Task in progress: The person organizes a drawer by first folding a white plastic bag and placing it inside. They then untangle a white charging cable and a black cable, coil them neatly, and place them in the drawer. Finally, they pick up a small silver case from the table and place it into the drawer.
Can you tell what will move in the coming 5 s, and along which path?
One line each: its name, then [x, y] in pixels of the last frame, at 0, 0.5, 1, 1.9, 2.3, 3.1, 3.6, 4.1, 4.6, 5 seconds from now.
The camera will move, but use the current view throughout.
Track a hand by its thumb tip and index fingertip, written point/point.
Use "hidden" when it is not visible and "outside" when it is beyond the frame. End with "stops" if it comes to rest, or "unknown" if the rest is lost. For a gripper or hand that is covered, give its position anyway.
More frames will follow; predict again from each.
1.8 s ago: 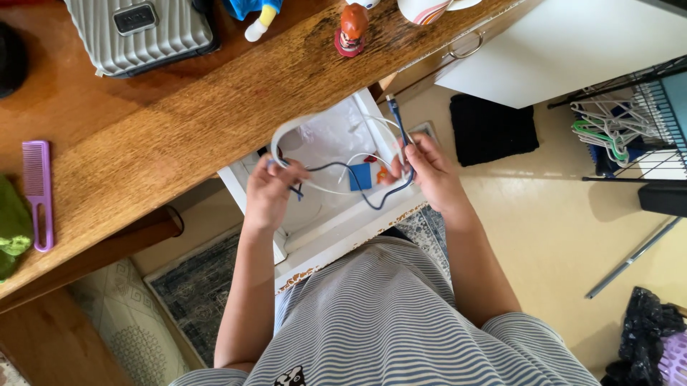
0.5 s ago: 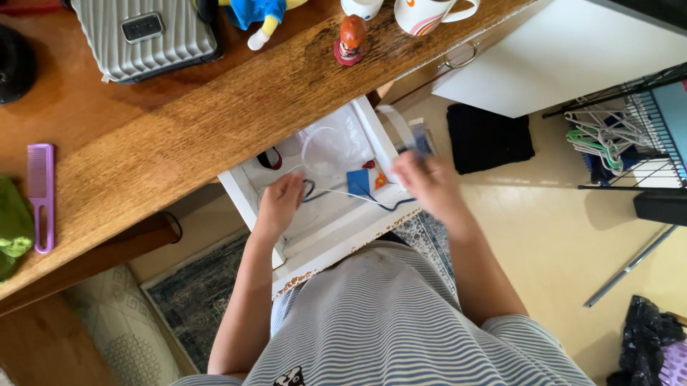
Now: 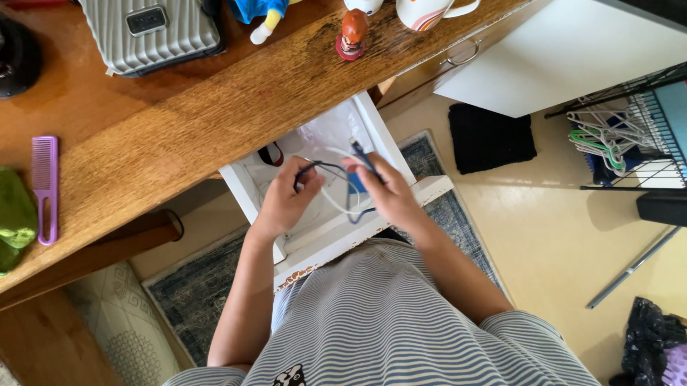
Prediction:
bunch of white and dark blue charging cables: [346, 188] [392, 190] [431, 170] [416, 144] [457, 157] [359, 178] [395, 191] [404, 184] [424, 204] [452, 241]
left hand: [321, 178]/[313, 173] [397, 227]/[392, 178] [276, 162]/[271, 167] [317, 183]/[309, 189] [314, 187]/[309, 188] [311, 180]/[317, 178] [344, 232]/[350, 227] [314, 223]/[318, 224] [297, 187]/[300, 178] [305, 185]/[290, 171]
right hand: [358, 174]/[346, 169] [457, 152]/[434, 159] outside/[660, 173] [458, 142]/[480, 150] [503, 153]/[524, 168] [385, 173]/[390, 164] [448, 119]/[446, 129] [474, 126]/[459, 152] [510, 140]/[502, 182] [601, 186]/[586, 238]

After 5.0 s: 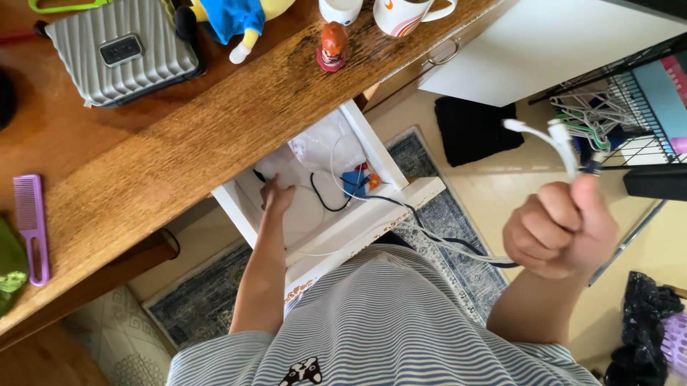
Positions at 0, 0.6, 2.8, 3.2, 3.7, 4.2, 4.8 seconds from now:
bunch of white and dark blue charging cables: [445, 238] [483, 243] [612, 162] [468, 142] [371, 153] [390, 163] [464, 176]
white plastic bag: [324, 145] [328, 148] [328, 129] [323, 137] stops
left hand: [296, 186]/[281, 173] [334, 196]/[320, 177] [335, 141]/[316, 138] [329, 156]/[283, 153] [348, 157]/[363, 146] [401, 163]/[404, 176] [475, 170]/[492, 178]
right hand: [591, 175]/[579, 227] outside outside [460, 135]/[449, 161] [362, 156]/[360, 172] [381, 186]/[382, 182] [461, 203]/[453, 199]

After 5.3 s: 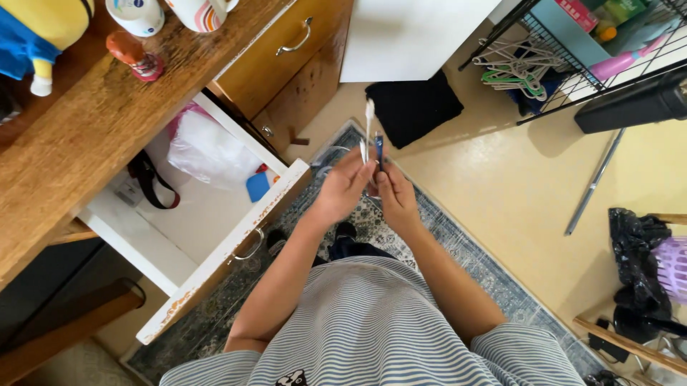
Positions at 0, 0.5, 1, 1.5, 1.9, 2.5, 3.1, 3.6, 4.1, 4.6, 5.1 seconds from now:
bunch of white and dark blue charging cables: [370, 163] [351, 183] [320, 183] [320, 180] [325, 179] [330, 181] [333, 176] [319, 163] [317, 172] [340, 176] [337, 183]
left hand: [369, 164]/[381, 156] [345, 200]/[348, 185] [317, 189]/[328, 177] [314, 169]/[328, 169] [327, 169]/[339, 167] [307, 157]/[291, 137] [325, 148]/[338, 164] [321, 148]/[330, 146] [329, 168]/[330, 166] [343, 176]/[339, 183] [333, 167]/[344, 193]
right hand: [380, 176]/[373, 168] [356, 171]/[347, 174] [324, 187]/[315, 188] [325, 192]/[321, 191] [321, 199]/[320, 183] [349, 187]/[355, 193] [349, 160]/[340, 169] [325, 201]/[329, 195] [329, 207]/[335, 202] [344, 189]/[354, 183] [346, 164]/[347, 167]

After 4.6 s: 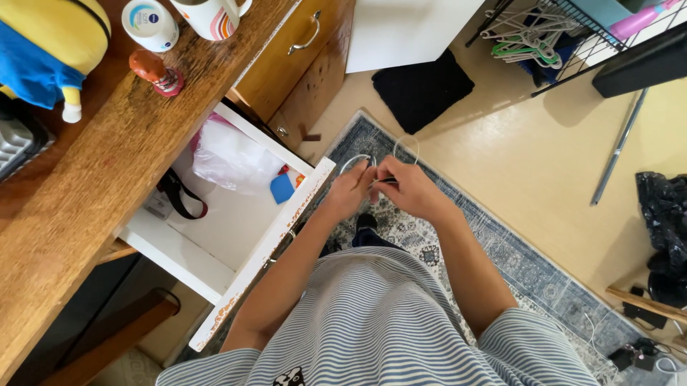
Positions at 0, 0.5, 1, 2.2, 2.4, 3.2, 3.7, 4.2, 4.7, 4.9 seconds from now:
bunch of white and dark blue charging cables: [370, 172] [370, 179] [365, 186] [337, 152] [341, 153] [372, 168] [357, 170] [356, 170] [320, 146] [324, 148]
left hand: [373, 170]/[368, 177] [365, 164]/[378, 188] [363, 163]/[367, 186] [342, 147]/[344, 137] [351, 152]/[346, 137] [368, 161]/[374, 177] [339, 151]/[350, 166] [346, 152]/[352, 167] [328, 140]/[332, 127] [343, 147]/[333, 129]
right hand: [378, 184]/[388, 177] [378, 158]/[378, 162] [379, 148]/[377, 172] [350, 192]/[350, 175] [350, 192]/[349, 173] [376, 164]/[372, 147] [369, 147]/[364, 163] [367, 152]/[356, 162] [335, 195]/[335, 179] [353, 192]/[355, 184]

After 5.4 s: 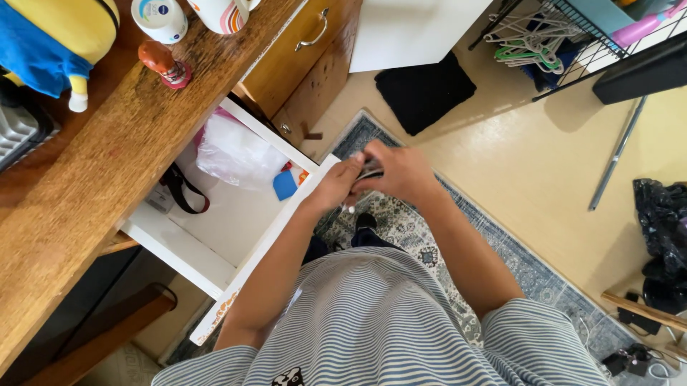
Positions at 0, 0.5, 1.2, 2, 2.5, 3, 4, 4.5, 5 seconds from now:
bunch of white and dark blue charging cables: [365, 175] [348, 194] [349, 189] [336, 176] [338, 173] [339, 179] [350, 174] [347, 176] [334, 175]
left hand: [358, 163]/[371, 167] [359, 195]/[355, 188] [345, 176]/[331, 183] [333, 157]/[338, 166] [336, 156]/[337, 161] [337, 164]/[335, 165] [336, 174]/[334, 154] [342, 166]/[340, 161] [327, 159]/[325, 165]
right hand: [355, 188]/[369, 159] [363, 194]/[346, 165] [367, 164]/[356, 169] [364, 169]/[361, 163] [338, 184]/[347, 167] [346, 184]/[353, 175] [364, 172]/[369, 168] [365, 170]/[368, 174] [356, 174]/[356, 160]

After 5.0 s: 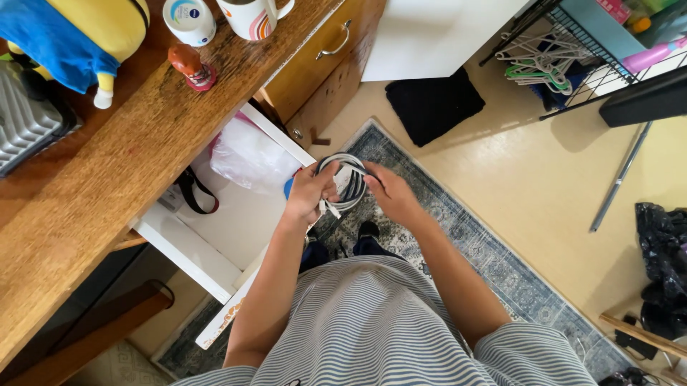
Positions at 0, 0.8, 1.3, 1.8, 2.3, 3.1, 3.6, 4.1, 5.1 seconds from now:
bunch of white and dark blue charging cables: [341, 182] [307, 185] [293, 214] [274, 218] [253, 214] stops
purple comb: hidden outside outside outside outside outside [13, 257] [27, 258] outside
small silver ribbed case: [28, 123] [28, 123] [28, 123] [28, 123] [28, 123] [28, 123] [28, 123] [28, 123] [52, 221]
left hand: [336, 166]/[334, 172] [280, 198]/[280, 187] [289, 224]/[262, 213] [286, 233]/[272, 227] [274, 228]/[261, 212] [97, 287]/[56, 284] [110, 258]/[63, 238] [98, 239]/[69, 221] [54, 238]/[34, 230]
right hand: [364, 182]/[364, 168] [325, 172]/[320, 162] [293, 201]/[287, 200] [285, 210]/[282, 193] [276, 225]/[265, 211] [156, 255]/[140, 246] [91, 262]/[64, 245] [99, 161]/[16, 110] [55, 127]/[44, 109]

